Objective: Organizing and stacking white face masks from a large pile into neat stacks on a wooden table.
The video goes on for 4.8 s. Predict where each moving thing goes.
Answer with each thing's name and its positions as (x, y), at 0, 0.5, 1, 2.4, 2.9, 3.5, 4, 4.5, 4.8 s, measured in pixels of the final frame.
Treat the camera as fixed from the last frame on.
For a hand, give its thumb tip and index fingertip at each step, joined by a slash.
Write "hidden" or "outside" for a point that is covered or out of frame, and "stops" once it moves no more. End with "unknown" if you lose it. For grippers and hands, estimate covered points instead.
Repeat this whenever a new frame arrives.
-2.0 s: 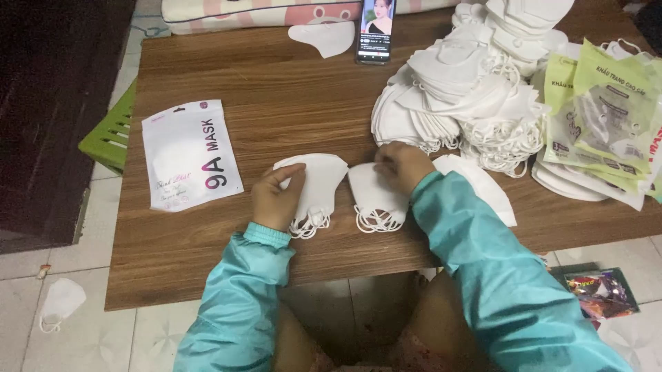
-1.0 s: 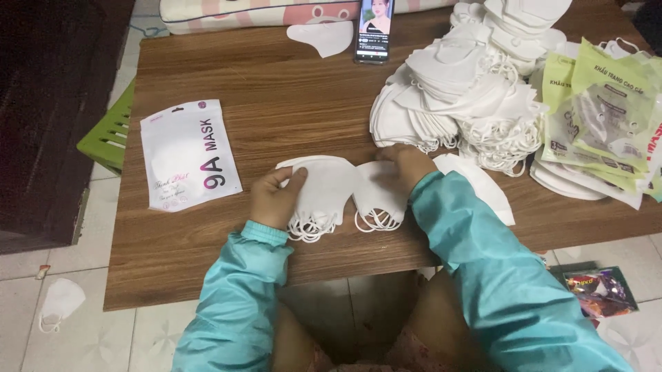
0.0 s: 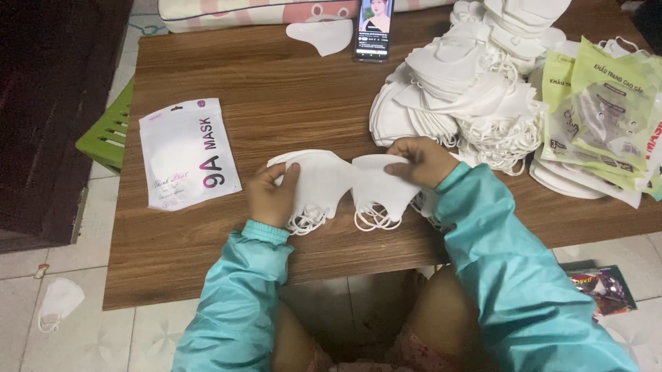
stack of white face masks: (313, 186) (309, 184) (323, 198) (321, 193) (307, 184) (319, 196) (317, 188) (313, 187) (307, 183)
white folded face mask: (383, 182) (379, 178) (347, 196) (325, 186) hidden hidden hidden hidden hidden
white face mask with valve: hidden hidden hidden (376, 189) (378, 174) (346, 193) (322, 184) (318, 183) (311, 179)
white folded face mask: hidden hidden hidden hidden hidden hidden (376, 189) (373, 190) (377, 171)
left hand: (291, 166)/(295, 167) (292, 166)/(294, 168) (313, 176)/(319, 178) (298, 172)/(303, 174) (286, 165)/(290, 165) (310, 174)/(315, 177) (298, 169)/(301, 167) (294, 165)/(298, 164) (287, 164)/(290, 163)
right hand: (389, 174)/(387, 166) (389, 168)/(387, 160) (356, 185)/(356, 176) (389, 181)/(390, 171) (392, 154)/(389, 143) (354, 176)/(353, 166) (385, 183)/(382, 160) (385, 171)/(382, 165) (392, 150)/(393, 145)

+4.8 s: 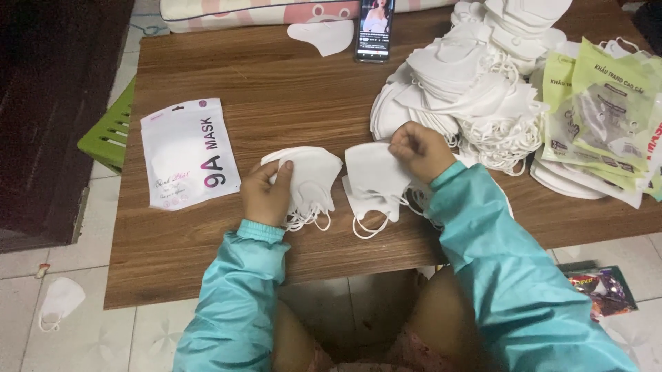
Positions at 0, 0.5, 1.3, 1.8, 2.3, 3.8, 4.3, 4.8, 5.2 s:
stack of white face masks: (307, 183) (319, 196) (320, 189) (318, 189) (336, 193) (389, 189) (387, 191) (439, 174) (437, 166)
small bunch of white face masks: hidden hidden (374, 192) (374, 193) (402, 155) (335, 154) (323, 151) (344, 171) (345, 173)
white folded face mask: (376, 170) (350, 191) (325, 184) (323, 183) hidden hidden hidden hidden hidden
left hand: (287, 163)/(290, 163) (307, 173)/(311, 174) (297, 173)/(301, 171) (292, 171)/(297, 170) (312, 174)/(314, 171) (320, 155)/(317, 154) (301, 152)/(299, 145) (316, 156)/(321, 149) (323, 163)/(331, 163)
right hand: (392, 150)/(393, 144) (362, 167)/(363, 160) (379, 180)/(384, 165) (385, 181)/(386, 174) (424, 134)/(427, 126) (392, 194)/(401, 159) (389, 193)/(393, 172) (447, 178)/(458, 155) (469, 149)/(475, 145)

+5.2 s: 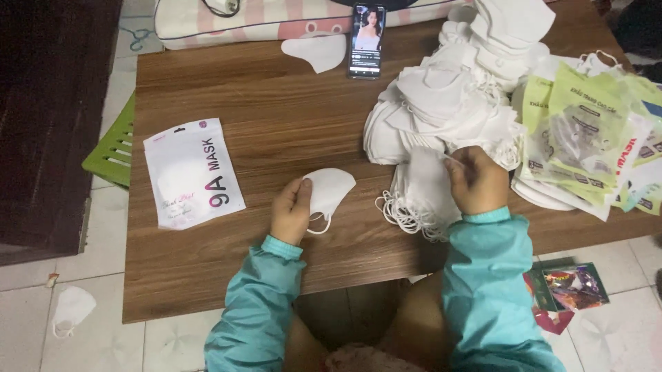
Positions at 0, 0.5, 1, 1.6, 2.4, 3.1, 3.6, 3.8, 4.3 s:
small bunch of white face masks: (328, 190) (325, 202) (344, 209) (333, 194) (332, 195) (331, 196) (327, 194) (329, 195) (341, 212)
white folded face mask: (429, 181) (359, 207) (352, 210) hidden hidden hidden hidden hidden hidden
white folded face mask: hidden hidden hidden hidden hidden (416, 187) (417, 184) (392, 194) (359, 214)
left hand: (305, 181)/(314, 179) (317, 187)/(324, 184) (326, 191)/(333, 187) (305, 184)/(313, 182) (305, 184)/(312, 182) (305, 184)/(311, 182) (303, 184)/(308, 182) (305, 186)/(310, 183) (325, 191)/(331, 189)
right hand: (448, 165)/(454, 160) (370, 187)/(373, 182) (360, 191)/(364, 186) (419, 190)/(436, 162) (433, 173)/(431, 163) (429, 186)/(437, 172) (423, 177)/(432, 160) (397, 192)/(402, 179) (363, 201)/(366, 199)

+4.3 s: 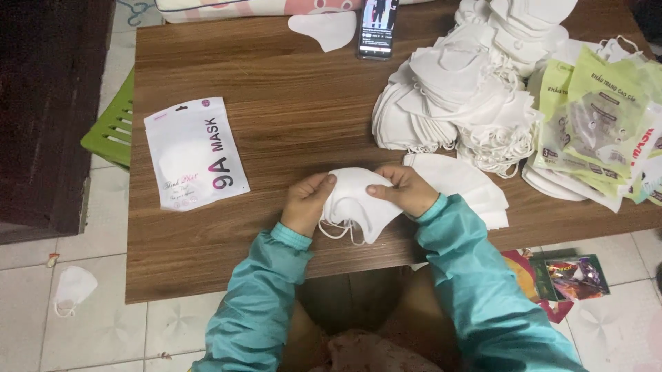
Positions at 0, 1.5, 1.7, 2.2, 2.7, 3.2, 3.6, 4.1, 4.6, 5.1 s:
small bunch of white face masks: (346, 199) (351, 197) (351, 195) (345, 192) (348, 200) (344, 200) (334, 190) (344, 201) (342, 195) (353, 199)
few white folded face masks: hidden hidden hidden (421, 179) (378, 198) (372, 198) (388, 189) (371, 194) (383, 174) (368, 194)
left hand: (330, 178)/(336, 176) (329, 193)/(341, 182) (337, 190)/(340, 179) (333, 183)/(336, 176) (341, 184)/(345, 181) (330, 179)/(337, 180) (315, 175)/(322, 176) (327, 177)/(337, 182) (319, 176)/(328, 178) (322, 177)/(330, 179)
right hand: (369, 189)/(371, 187) (441, 174)/(453, 152) (434, 179)/(449, 151) (432, 167)/(437, 156) (390, 179)/(390, 165) (387, 184)/(390, 169) (413, 169)/(415, 158) (393, 176)/(395, 167) (413, 161)/(415, 151) (391, 176)/(390, 165)

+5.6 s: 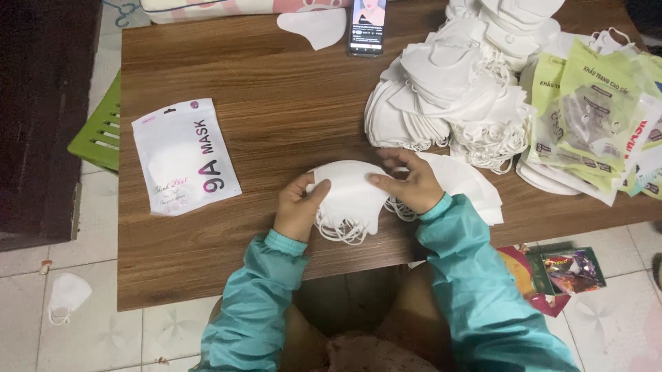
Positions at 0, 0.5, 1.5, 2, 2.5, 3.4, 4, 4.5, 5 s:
small bunch of white face masks: (350, 196) (355, 199) (335, 187) (347, 192) (348, 191) (344, 196) stops
white folded face mask: hidden hidden (401, 183) (358, 189) (355, 189) hidden hidden hidden hidden
white folded face mask: hidden hidden hidden hidden (419, 178) (370, 201) (364, 206) (354, 197) hidden
left hand: (326, 183)/(325, 179) (341, 198)/(349, 189) (331, 179)/(328, 175) (328, 183)/(332, 181) (325, 180)/(330, 180) (331, 183)/(337, 185) (338, 187)/(345, 191) (327, 182)/(331, 183) (327, 182)/(331, 182)
right hand: (368, 180)/(380, 154) (366, 188)/(367, 173) (415, 168)/(417, 161) (390, 171)/(395, 160) (430, 178)/(438, 148) (379, 181)/(381, 174) (370, 187)/(372, 177) (425, 182)/(433, 152) (431, 177)/(431, 160)

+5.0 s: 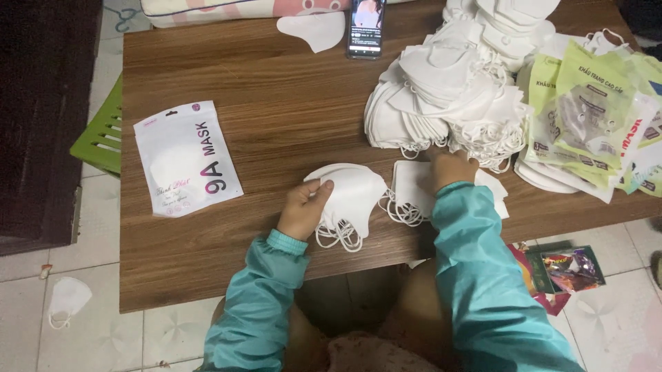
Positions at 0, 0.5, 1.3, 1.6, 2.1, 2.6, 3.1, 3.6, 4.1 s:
white folded face mask: (415, 183) (406, 178) (366, 201) (363, 204) (360, 200) hidden hidden hidden hidden
left hand: (325, 183)/(329, 183) (320, 177)/(324, 180) (330, 184)/(337, 186) (337, 186)/(343, 187) (331, 187)/(333, 187) (332, 187)/(336, 186) (328, 186)/(331, 185) stops
right hand: (428, 177)/(428, 161) (424, 165)/(421, 157) (372, 188)/(372, 172) (367, 191)/(367, 175) (392, 172)/(394, 160) (424, 181)/(429, 152) (433, 168)/(427, 160) (427, 174)/(419, 169) (423, 172)/(417, 165)

